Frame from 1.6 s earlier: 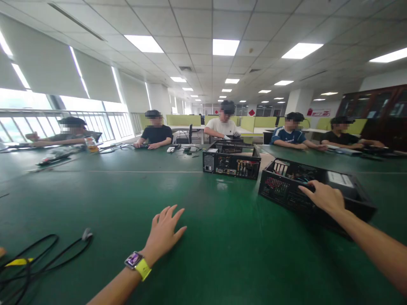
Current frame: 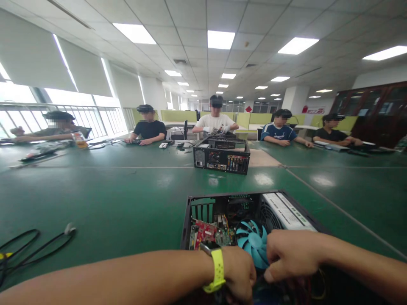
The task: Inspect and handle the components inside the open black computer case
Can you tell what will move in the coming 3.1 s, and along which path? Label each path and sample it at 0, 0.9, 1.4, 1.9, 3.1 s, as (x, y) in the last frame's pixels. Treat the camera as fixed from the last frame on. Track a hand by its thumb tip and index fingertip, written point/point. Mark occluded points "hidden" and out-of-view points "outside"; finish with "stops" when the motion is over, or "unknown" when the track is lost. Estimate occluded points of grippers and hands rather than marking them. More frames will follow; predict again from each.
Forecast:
open black computer case with teal fan: (251, 241) (251, 241) (251, 241) (223, 206) (224, 164)
right hand: (275, 277)/(288, 283) (247, 270)/(258, 275) (235, 249)/(232, 246) (232, 216)/(231, 210) (228, 164)/(235, 157)

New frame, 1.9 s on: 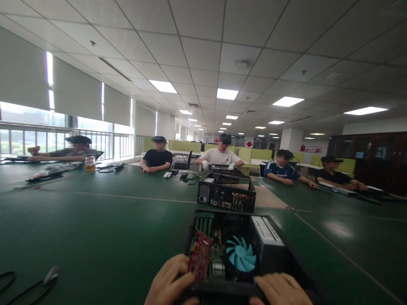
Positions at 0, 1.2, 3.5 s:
open black computer case with teal fan: (238, 258) (232, 204) (233, 198)
left hand: (195, 276)/(196, 267) (194, 298)/(197, 265) outside
right hand: (245, 273)/(243, 265) (235, 203)/(243, 196) (325, 276)/(321, 252)

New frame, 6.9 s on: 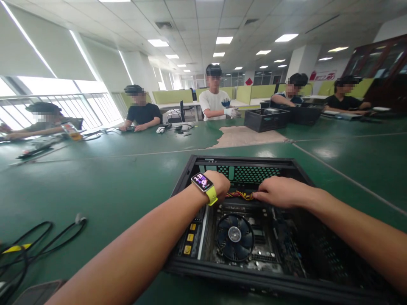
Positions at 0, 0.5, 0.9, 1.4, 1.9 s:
open black computer case with mesh panel and black fan: (248, 225) (255, 232) (240, 228) (217, 143) (217, 137)
right hand: (255, 192)/(263, 199) outside (294, 274)/(296, 259) (257, 172)/(260, 168) (241, 240)/(256, 256)

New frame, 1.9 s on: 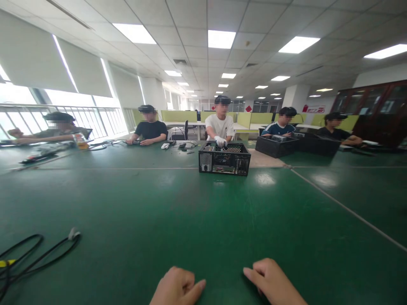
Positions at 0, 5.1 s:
left hand: (203, 284)/(183, 299) (254, 234)/(251, 228)
right hand: (245, 268)/(260, 290) (263, 249)/(257, 247)

